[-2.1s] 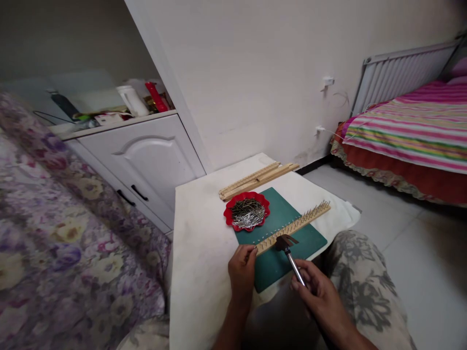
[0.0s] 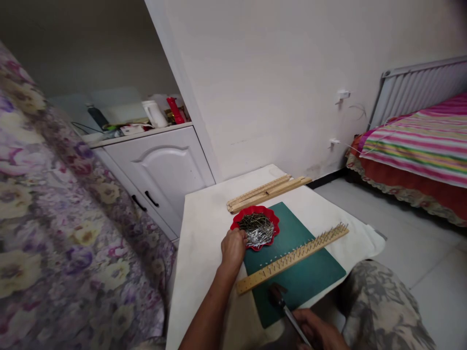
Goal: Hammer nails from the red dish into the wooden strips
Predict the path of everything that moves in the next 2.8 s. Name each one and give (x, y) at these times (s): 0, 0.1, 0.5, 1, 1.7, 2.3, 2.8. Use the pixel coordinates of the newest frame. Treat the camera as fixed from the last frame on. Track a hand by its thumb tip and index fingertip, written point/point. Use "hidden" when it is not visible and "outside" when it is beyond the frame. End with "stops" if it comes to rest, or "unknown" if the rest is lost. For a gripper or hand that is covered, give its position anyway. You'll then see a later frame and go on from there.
claw hammer: hidden hidden hidden (292, 307) (308, 286) (304, 289) (303, 292)
steel nail: hidden hidden hidden (242, 254) (297, 324) (256, 277) (259, 273)
left hand: (244, 239)/(247, 241) (245, 239)/(247, 242) (247, 236)/(247, 241) (249, 266)/(251, 269) (296, 329)/(292, 325) (256, 281)/(257, 285) (256, 272)/(259, 275)

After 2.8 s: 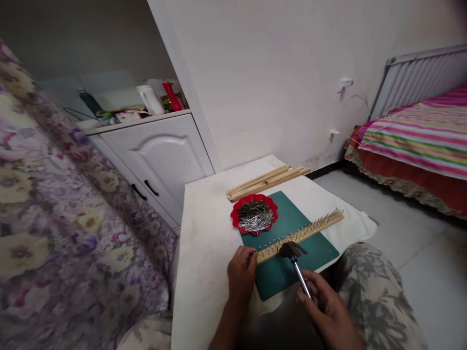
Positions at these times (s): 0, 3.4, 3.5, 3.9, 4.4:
claw hammer: (298, 268) hidden hidden (281, 285) (294, 271)
steel nail: hidden hidden hidden (242, 224) (286, 301)
left hand: (254, 254)/(258, 256) (245, 221)/(246, 224) (244, 222)/(245, 224) (242, 233)/(244, 234) (279, 308)/(285, 314)

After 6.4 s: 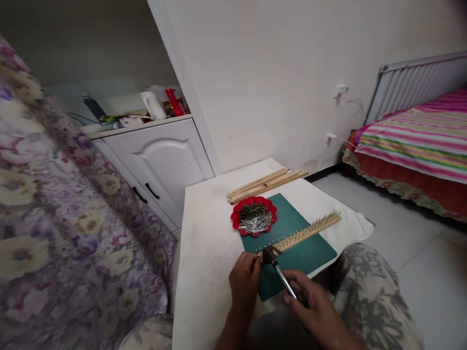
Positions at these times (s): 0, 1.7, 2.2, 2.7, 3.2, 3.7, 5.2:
claw hammer: (279, 271) hidden hidden hidden (293, 272) (301, 267) (292, 270)
steel nail: hidden hidden hidden (240, 232) (280, 299) (289, 294) (253, 257)
left hand: (257, 260)/(261, 262) (243, 227)/(247, 230) (244, 226)/(246, 229) (234, 237)/(237, 241) (272, 305)/(278, 310) (282, 304)/(282, 300) (251, 258)/(254, 258)

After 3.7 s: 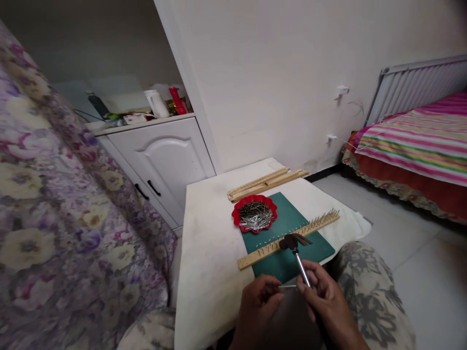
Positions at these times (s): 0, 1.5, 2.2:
claw hammer: (299, 262) (291, 265) (260, 261)
steel nail: (287, 287) (253, 252) (252, 254)
left hand: (281, 297)/(281, 293) (251, 254)/(254, 254) (250, 257)/(252, 260)
right hand: (297, 281)/(297, 267) (290, 284)/(290, 274) (267, 281)/(257, 266)

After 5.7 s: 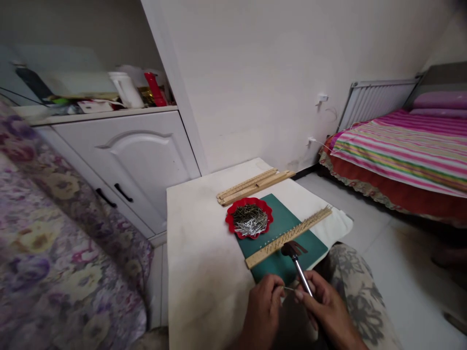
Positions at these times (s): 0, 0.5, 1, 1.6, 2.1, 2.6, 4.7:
claw hammer: (300, 269) (317, 277) (316, 277) (313, 274) (288, 265) (279, 262) (300, 273)
steel nail: (289, 289) (303, 301) (266, 260) (264, 253) (265, 252) (264, 254) hidden
left hand: (281, 288)/(285, 295) (306, 304)/(302, 303) (265, 263)/(266, 266) (262, 254)/(264, 255) (262, 255)/(265, 257) (260, 257)/(263, 260) (249, 243)/(253, 245)
right hand: (296, 288)/(299, 288) (317, 299)/(314, 294) (317, 295)/(314, 296) (314, 291)/(313, 291) (293, 286)/(290, 284) (285, 282)/(282, 280) (305, 292)/(302, 290)

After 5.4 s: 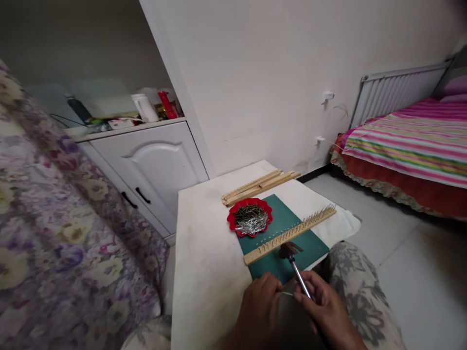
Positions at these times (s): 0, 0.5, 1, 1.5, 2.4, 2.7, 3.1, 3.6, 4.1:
claw hammer: (296, 270) (296, 268) (296, 268) (296, 267) (264, 256) (261, 257) (275, 272) (280, 278) (281, 277)
steel nail: (287, 294) (290, 288) (262, 273) (253, 250) (253, 248) (253, 250) (253, 251) hidden hidden
left hand: (279, 294)/(283, 300) (287, 290)/(287, 293) (264, 273)/(265, 274) (251, 249)/(254, 251) (250, 251)/(255, 253) (250, 252)/(254, 256) (250, 252)/(254, 252) (242, 230)/(247, 231) (245, 229)/(246, 233)
right hand: (292, 289)/(297, 287) (292, 287)/(294, 284) (293, 283)/(293, 283) (293, 283)/(294, 284) (268, 274)/(263, 270) (266, 276)/(261, 272) (278, 294)/(280, 296) (282, 301)/(284, 299) (282, 301)/(283, 298)

